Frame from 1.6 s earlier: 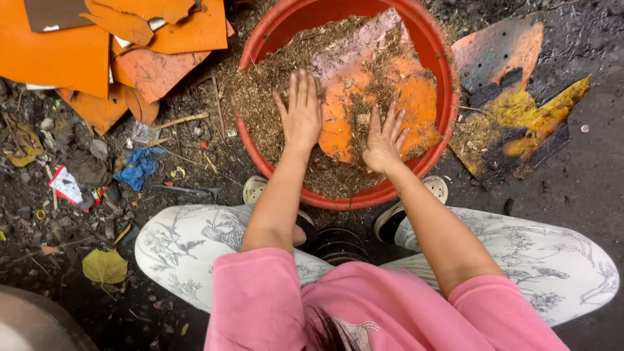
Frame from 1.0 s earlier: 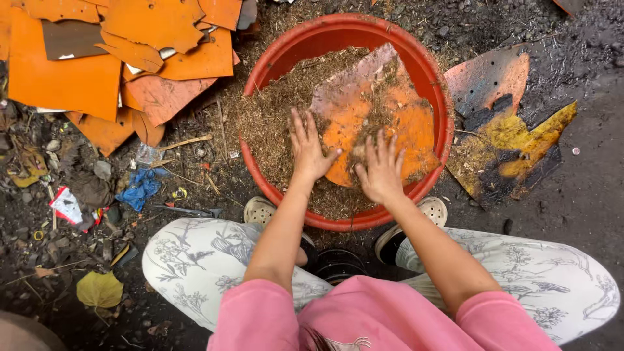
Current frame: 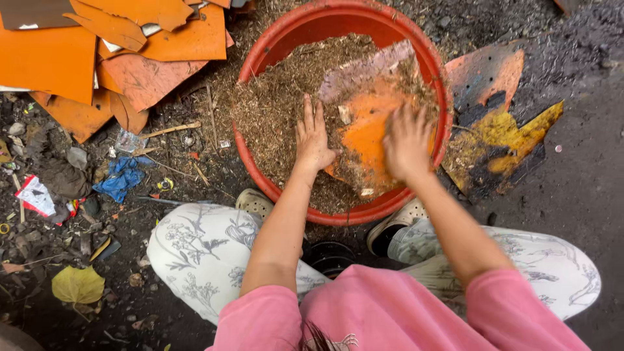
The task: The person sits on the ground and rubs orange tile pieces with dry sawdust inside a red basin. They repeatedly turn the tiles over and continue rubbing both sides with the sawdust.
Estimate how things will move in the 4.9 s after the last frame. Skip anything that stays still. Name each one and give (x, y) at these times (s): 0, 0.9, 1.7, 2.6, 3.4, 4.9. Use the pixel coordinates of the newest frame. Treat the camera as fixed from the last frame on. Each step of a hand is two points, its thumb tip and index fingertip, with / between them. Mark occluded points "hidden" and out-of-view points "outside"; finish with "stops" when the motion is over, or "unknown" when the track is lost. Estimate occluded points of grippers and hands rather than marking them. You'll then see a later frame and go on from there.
orange tile piece: (378, 115) (382, 114) (385, 114) (388, 116) (388, 113) (371, 138)
left hand: (342, 152)/(317, 99) (341, 150)/(322, 107) (342, 149)/(325, 106) (342, 148)/(326, 104) (331, 152)/(323, 110) (384, 117)/(381, 83)
right hand: (384, 133)/(394, 102) (380, 103)/(391, 78) (380, 111)/(393, 88) (440, 107)/(436, 98) (358, 84)/(363, 53) (400, 146)/(418, 137)

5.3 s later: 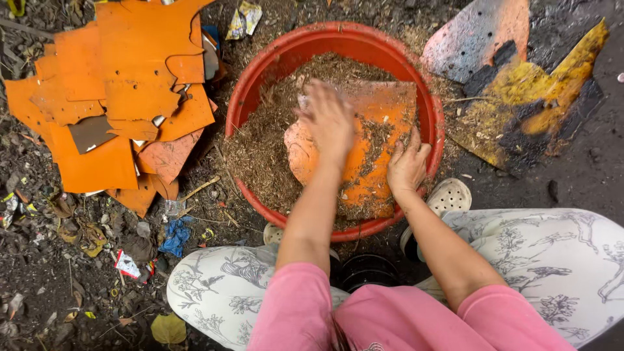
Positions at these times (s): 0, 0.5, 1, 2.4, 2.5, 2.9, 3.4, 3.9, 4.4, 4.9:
orange tile piece: (357, 144) (357, 144) (345, 139) (348, 124) (339, 106) (334, 91) (345, 119) (353, 148) (342, 142) (341, 157)
left hand: (347, 99)/(319, 80) (321, 138)/(302, 118) (322, 176)/(297, 157) (289, 126)/(277, 120) (272, 115)/(269, 112) (203, 117)/(215, 114) (267, 143)/(253, 128) (285, 155)/(274, 135) (281, 116)/(274, 104) (328, 123)/(318, 94)
right hand: (399, 143)/(417, 127) (403, 140)/(418, 126) (379, 134)/(394, 114) (407, 65)/(414, 85) (419, 38)/(419, 71) (453, 0)/(433, 37) (431, 49)/(423, 52) (412, 115)/(414, 99) (381, 103)/(381, 84) (347, 104)/(342, 86)

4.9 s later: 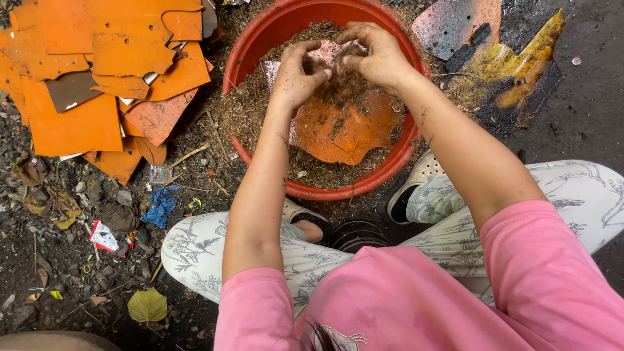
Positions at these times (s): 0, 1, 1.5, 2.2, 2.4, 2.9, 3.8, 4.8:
orange tile piece: (339, 112) (330, 103) (336, 108) (336, 108) (336, 108) (336, 108) (334, 101) (336, 99)
left hand: (329, 75)/(319, 48) (281, 145)/(279, 136) (273, 103)/(292, 80) (285, 118)/(288, 107) (264, 98)/(265, 93) (306, 66)/(299, 49) (337, 120)/(337, 104) (316, 135)/(322, 122)
right hand: (348, 58)/(343, 40) (408, 104)/(407, 89) (384, 88)/(360, 69) (388, 105)/(380, 94) (406, 101)/(402, 76) (363, 52)/(360, 33) (330, 147)/(341, 113) (338, 142)/(343, 113)

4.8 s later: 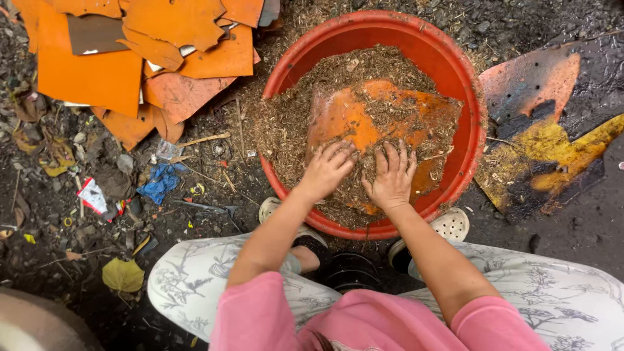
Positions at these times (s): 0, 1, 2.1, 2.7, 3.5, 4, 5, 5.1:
orange tile piece: (380, 137) (381, 134) (387, 112) (382, 116) (385, 114) (381, 108) (399, 113) (396, 113)
left hand: (346, 163)/(357, 154) (348, 163)/(348, 152) (363, 174)/(352, 137) (360, 176)/(350, 144) (336, 173)/(342, 145) (349, 173)/(345, 142) (380, 119)/(383, 97) (387, 159)/(395, 138)
right hand: (364, 174)/(380, 148) (361, 170)/(376, 145) (345, 91)/(341, 82) (415, 123)/(416, 120) (394, 166)/(391, 166) (420, 119)/(415, 112) (404, 159)/(409, 135) (400, 158)/(408, 136)

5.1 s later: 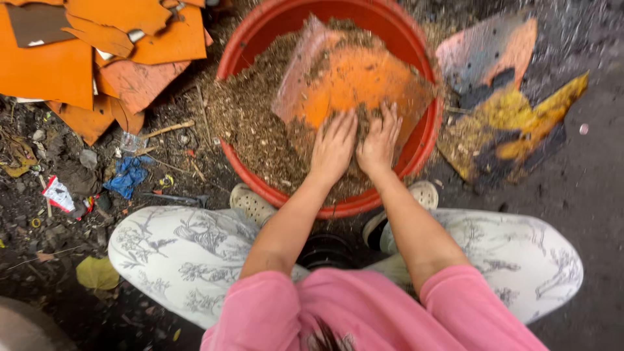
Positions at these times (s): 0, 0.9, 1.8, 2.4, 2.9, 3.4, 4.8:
left hand: (349, 136)/(355, 114) (309, 95)/(320, 61) (309, 127)/(332, 101) (314, 119)/(332, 93) (308, 120)/(309, 95) (337, 106)/(346, 83) (342, 145)/(354, 123)
right hand: (365, 135)/(370, 112) (367, 145)/(372, 115) (400, 120)/(416, 94) (377, 149)/(405, 130) (378, 148)/(405, 136) (380, 153)/(408, 135) (360, 166)/(394, 148)

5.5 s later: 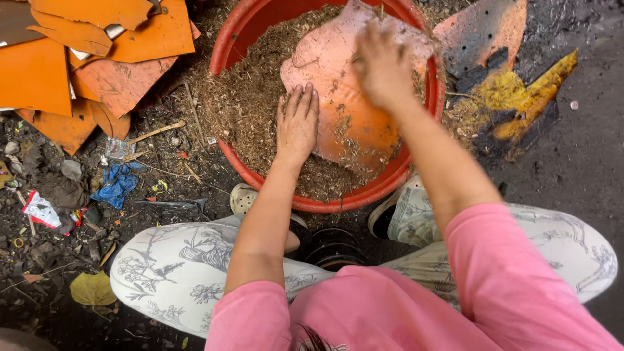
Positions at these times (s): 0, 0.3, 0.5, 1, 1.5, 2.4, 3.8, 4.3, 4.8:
orange tile piece: (356, 88) (356, 101) (347, 100) (355, 102) (357, 101) (348, 94) (329, 83) (322, 83) (335, 76)
left hand: (315, 117)/(314, 92) (310, 89)/(306, 60) (366, 116)/(368, 89) (318, 91)/(305, 64) (306, 88)/(294, 61) (335, 136)/(335, 109) (280, 88)/(274, 63) (296, 127)/(298, 103) (314, 84)/(309, 61)
right hand: (353, 68)/(361, 33) (401, 87)/(418, 47) (394, 104)/(414, 72) (377, 150)/(407, 107) (375, 152)/(405, 107) (363, 155)/(401, 116) (342, 145)/(365, 100) (344, 147)/(365, 100) (344, 147)/(372, 105)

